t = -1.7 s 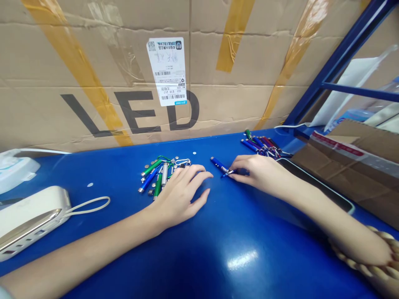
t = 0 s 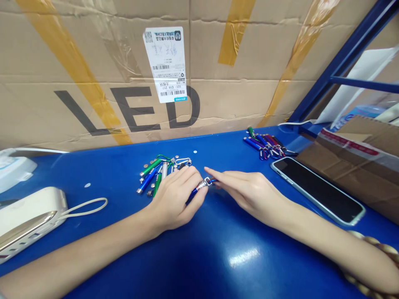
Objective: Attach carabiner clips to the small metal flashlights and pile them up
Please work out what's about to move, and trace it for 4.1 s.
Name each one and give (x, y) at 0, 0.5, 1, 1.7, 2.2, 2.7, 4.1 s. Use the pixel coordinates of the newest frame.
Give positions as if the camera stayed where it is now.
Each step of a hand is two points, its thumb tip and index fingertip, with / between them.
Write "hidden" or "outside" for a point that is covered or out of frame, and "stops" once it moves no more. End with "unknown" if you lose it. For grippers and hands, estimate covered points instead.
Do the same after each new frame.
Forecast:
blue metal flashlight: (196, 191) (201, 188) (196, 184) (192, 184) (196, 176) hidden hidden
blue carabiner clip: (213, 180) (212, 181) (210, 176) (209, 185) (207, 182) (213, 183) (213, 191)
left hand: (205, 185)/(202, 193) (209, 188)/(206, 196) (205, 182)/(203, 185) (201, 178)/(200, 184) (199, 180)/(201, 176) (203, 182)/(197, 192) (207, 185)/(202, 192)
right hand: (223, 184)/(206, 171) (219, 181)/(211, 180) (218, 180)/(205, 172) (214, 184)/(205, 182) (211, 183)/(210, 183) (219, 182)/(217, 184) (210, 196)/(209, 198)

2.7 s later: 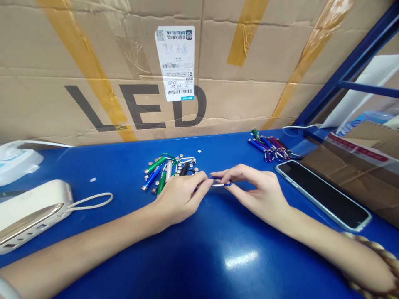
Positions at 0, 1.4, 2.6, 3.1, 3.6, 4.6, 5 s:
blue carabiner clip: (219, 182) (218, 190) (217, 180) (216, 186) (217, 184) (217, 180) (216, 181)
left hand: (209, 181)/(202, 191) (212, 184)/(207, 191) (210, 180)/(208, 181) (214, 184)/(213, 181) (216, 187)/(212, 184) (215, 184)/(211, 183) (210, 178)/(208, 179)
right hand: (225, 182)/(223, 184) (215, 195)/(213, 197) (221, 187)/(213, 180) (218, 191)/(208, 175) (220, 190)/(212, 179) (222, 187)/(213, 178) (216, 189)/(206, 175)

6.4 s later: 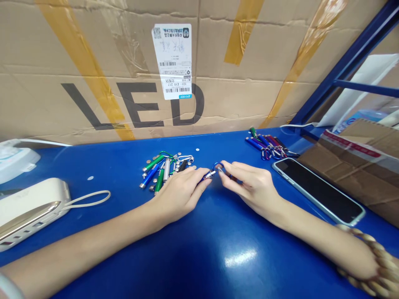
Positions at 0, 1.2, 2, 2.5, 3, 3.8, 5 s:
blue metal flashlight: (206, 176) (200, 177) (210, 182) (210, 183) (197, 159) (184, 167) hidden
blue carabiner clip: (219, 168) hidden hidden hidden (200, 187) stops
small silver flashlight end cap: hidden (211, 171) (217, 180) (220, 181) (221, 169) (212, 174) hidden
left hand: (210, 180)/(212, 176) (206, 178)/(204, 175) (214, 186)/(207, 183) (213, 182)/(207, 186) (201, 163)/(204, 160) (180, 165)/(188, 167) (209, 193)/(213, 179)
right hand: (221, 177)/(216, 172) (213, 182)/(208, 189) (216, 171)/(231, 195) (219, 170)/(230, 197) (223, 161)/(233, 183) (212, 175)/(223, 192) (231, 162)/(235, 146)

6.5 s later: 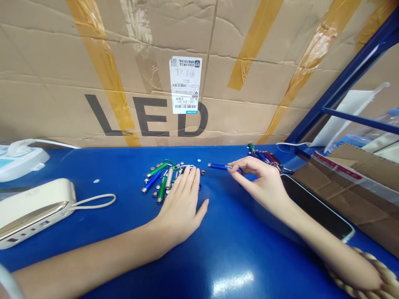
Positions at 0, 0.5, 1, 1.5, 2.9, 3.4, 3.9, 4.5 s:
left hand: (206, 198)/(199, 171) (206, 199)/(198, 173) (206, 199)/(201, 174) (207, 200)/(205, 177) (207, 200)/(204, 177) (208, 201)/(206, 179) (208, 201)/(209, 183) (206, 200)/(210, 177)
right hand: (233, 171)/(232, 172) (231, 172)/(230, 176) (231, 175)/(227, 178) (230, 176)/(224, 174) (213, 184)/(203, 175) (213, 184)/(202, 175) (213, 184)/(202, 175) (214, 184)/(204, 178)

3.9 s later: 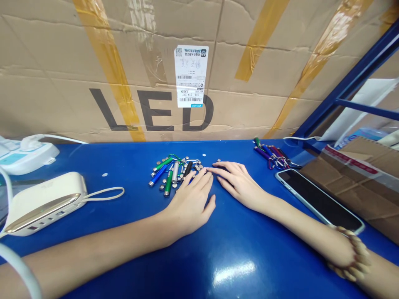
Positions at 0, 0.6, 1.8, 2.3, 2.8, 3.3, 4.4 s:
left hand: (214, 195)/(215, 178) (212, 193)/(216, 171) (213, 197)/(216, 170) (213, 197)/(215, 169) (212, 197)/(213, 168) (212, 196)/(213, 168) (203, 191)/(213, 169)
right hand: (219, 178)/(207, 169) (220, 178)/(209, 172) (219, 179)/(208, 172) (222, 179)/(207, 173) (220, 180)/(207, 176) (218, 182)/(210, 177) (214, 187)/(205, 180)

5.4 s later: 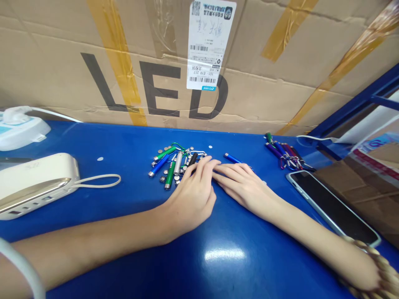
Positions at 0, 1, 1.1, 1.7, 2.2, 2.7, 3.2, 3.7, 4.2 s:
left hand: (208, 185)/(223, 164) (214, 188)/(222, 161) (213, 188)/(221, 161) (214, 187)/(223, 171) (217, 186)/(225, 178) (215, 181)/(221, 173) (213, 183)/(219, 173) (215, 185)/(222, 174) (216, 186)/(227, 174)
right hand: (220, 185)/(206, 172) (225, 181)/(210, 170) (224, 180)/(211, 168) (222, 182)/(218, 177) (225, 181)/(223, 177) (227, 180)/(224, 175) (227, 180)/(222, 175) (225, 180)/(220, 177) (223, 181)/(223, 179)

